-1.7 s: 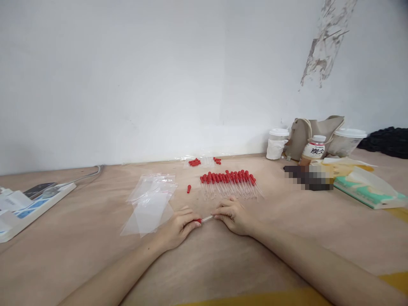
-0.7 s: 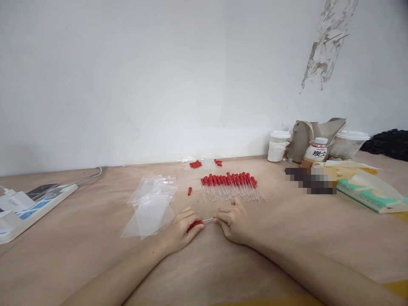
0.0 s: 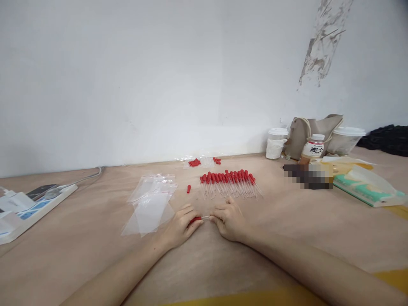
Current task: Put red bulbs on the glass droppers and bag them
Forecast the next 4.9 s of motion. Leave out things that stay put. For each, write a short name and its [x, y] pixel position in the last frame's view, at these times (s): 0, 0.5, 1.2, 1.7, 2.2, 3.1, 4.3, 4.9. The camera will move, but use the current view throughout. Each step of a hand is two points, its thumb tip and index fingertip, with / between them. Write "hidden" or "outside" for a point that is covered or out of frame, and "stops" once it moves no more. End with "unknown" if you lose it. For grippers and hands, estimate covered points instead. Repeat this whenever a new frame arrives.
red rubber bulb: [189, 189] [189, 189] [189, 189] [189, 189] [188, 188] [187, 211] [195, 218] [194, 221]
clear glass dropper tube: hidden hidden hidden hidden [216, 202] [205, 207] [206, 216] [205, 220]
left hand: [202, 220]/[202, 223] [194, 213]/[194, 214] [195, 214]/[196, 214] [195, 214]/[196, 215] [192, 197]/[191, 198] [194, 211]/[192, 208] [199, 219]/[200, 224] [200, 221]/[201, 226]
right hand: [212, 216]/[214, 222] [232, 188]/[232, 196] [212, 185]/[213, 188] [199, 189]/[201, 192] [221, 205]/[223, 208] [212, 209]/[208, 210] [213, 215]/[208, 219] [207, 218]/[208, 225]

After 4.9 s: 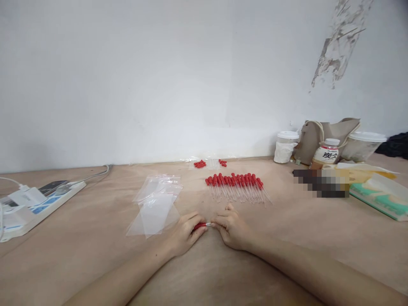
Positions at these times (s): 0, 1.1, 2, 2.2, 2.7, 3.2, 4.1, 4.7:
red rubber bulb: [200, 225] [205, 180] stops
clear glass dropper tube: [211, 224] [210, 191] stops
clear zip bag: [153, 216] [153, 216] [151, 217] [158, 213] [205, 234] [225, 226] [226, 230] [229, 227]
left hand: [206, 226]/[207, 230] [205, 183]/[202, 181] [168, 222]/[163, 206] [167, 219]/[169, 212] [190, 224]/[195, 210] [206, 223]/[209, 213] [205, 257]/[219, 232] [203, 184]/[201, 183]
right hand: [213, 223]/[213, 230] [226, 210]/[226, 211] [226, 210]/[225, 211] [227, 209]/[226, 211] [229, 209]/[224, 209] [225, 230]/[215, 216] [237, 236]/[226, 213] [235, 236]/[226, 216]

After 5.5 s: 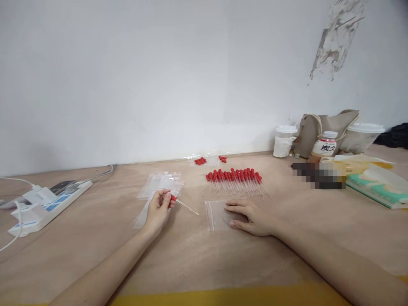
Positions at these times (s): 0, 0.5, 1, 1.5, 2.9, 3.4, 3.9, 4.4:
red rubber bulb: [172, 199] [185, 203] [206, 213] [211, 215] [207, 223] stops
clear glass dropper tube: [187, 207] [199, 210] [222, 215] [227, 218] [223, 220] stops
clear zip bag: [224, 215] [225, 216] [225, 216] [222, 218] [219, 217] [219, 217] [219, 217] [214, 217]
glass dropper with red bulb: hidden hidden hidden hidden [179, 200] [189, 209] [187, 206] [208, 215]
left hand: [172, 193]/[171, 191] [185, 200]/[182, 199] [208, 217]/[206, 213] [208, 221]/[206, 220] [173, 184]/[171, 186] [182, 200]/[179, 200] [178, 200]/[175, 200] [198, 217]/[199, 214]

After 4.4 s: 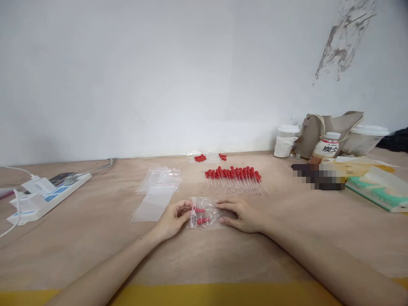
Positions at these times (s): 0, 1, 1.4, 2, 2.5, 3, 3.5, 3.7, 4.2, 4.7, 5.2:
glass dropper with red bulb: [206, 211] [211, 214] [215, 211] stops
glass dropper with red bulb: hidden hidden hidden [218, 174] [211, 165] [173, 202] [197, 204] [204, 207] [215, 205] [220, 205] [220, 205]
left hand: [196, 212]/[197, 209] [199, 222]/[203, 214] [188, 197]/[187, 197] [222, 165]/[217, 167] [206, 152]/[206, 160] [160, 192]/[158, 197] [184, 203]/[179, 203] [198, 211]/[192, 205] [203, 212]/[196, 209] [213, 174]/[208, 178] [219, 166]/[215, 168]
right hand: [223, 222]/[215, 206] [232, 223]/[224, 207] [231, 223]/[222, 210] [230, 223]/[221, 209] [230, 223]/[222, 209] [231, 223]/[222, 209] [231, 222]/[222, 208] [231, 223]/[223, 207] [232, 215]/[225, 203] [231, 221]/[223, 208] [230, 221]/[223, 208]

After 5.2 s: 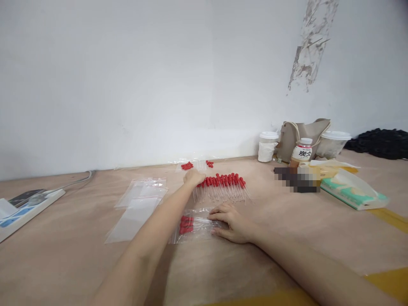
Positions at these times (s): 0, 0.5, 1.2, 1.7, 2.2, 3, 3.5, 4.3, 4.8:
clear zip bag: [196, 226] [196, 225] [195, 226] [197, 222] [202, 224] [202, 226] [205, 230] [202, 226] [203, 225]
glass dropper with red bulb: [201, 186] [153, 205] [177, 216] [190, 216] [197, 217] stops
left hand: [205, 175]/[201, 176] [148, 192]/[145, 192] [167, 210]/[164, 211] [182, 218]/[176, 215] [186, 229]/[183, 221] [184, 234]/[189, 212] [182, 237]/[189, 216] [208, 183]/[206, 181] [217, 171]/[215, 169]
right hand: [214, 234]/[207, 220] [214, 234]/[207, 220] [214, 233]/[207, 220] [214, 233]/[207, 215] [217, 231]/[210, 216] [225, 216]/[217, 212] [216, 240]/[211, 219] [216, 228]/[207, 219] [217, 228]/[206, 219]

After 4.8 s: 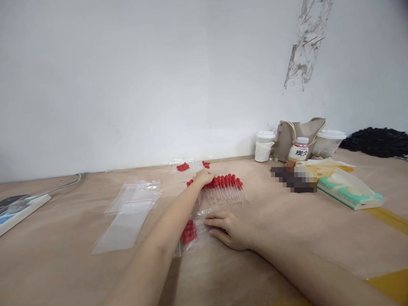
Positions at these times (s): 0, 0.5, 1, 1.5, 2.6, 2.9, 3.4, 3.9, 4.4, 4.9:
clear zip bag: [198, 231] [199, 231] [199, 232] [199, 232] [199, 232] [199, 232] [195, 231] [198, 233] [196, 234] [191, 244]
glass dropper with red bulb: [210, 185] [157, 208] [158, 226] [158, 225] [159, 233] [164, 238] [185, 234] [194, 234] [194, 233] [190, 244]
left hand: [213, 172]/[211, 171] [147, 194]/[146, 190] [147, 217]/[147, 216] [145, 219]/[145, 218] [145, 231]/[146, 230] [151, 241]/[150, 238] [177, 236]/[174, 231] [181, 240]/[178, 237] [179, 244]/[181, 227] [190, 243]/[190, 220]
right hand: [213, 234]/[202, 224] [213, 233]/[203, 224] [213, 233]/[204, 224] [213, 233]/[203, 224] [213, 234]/[203, 225] [213, 234]/[203, 225] [207, 237]/[198, 228] [214, 239]/[204, 224] [212, 241]/[203, 227] [210, 247]/[198, 230]

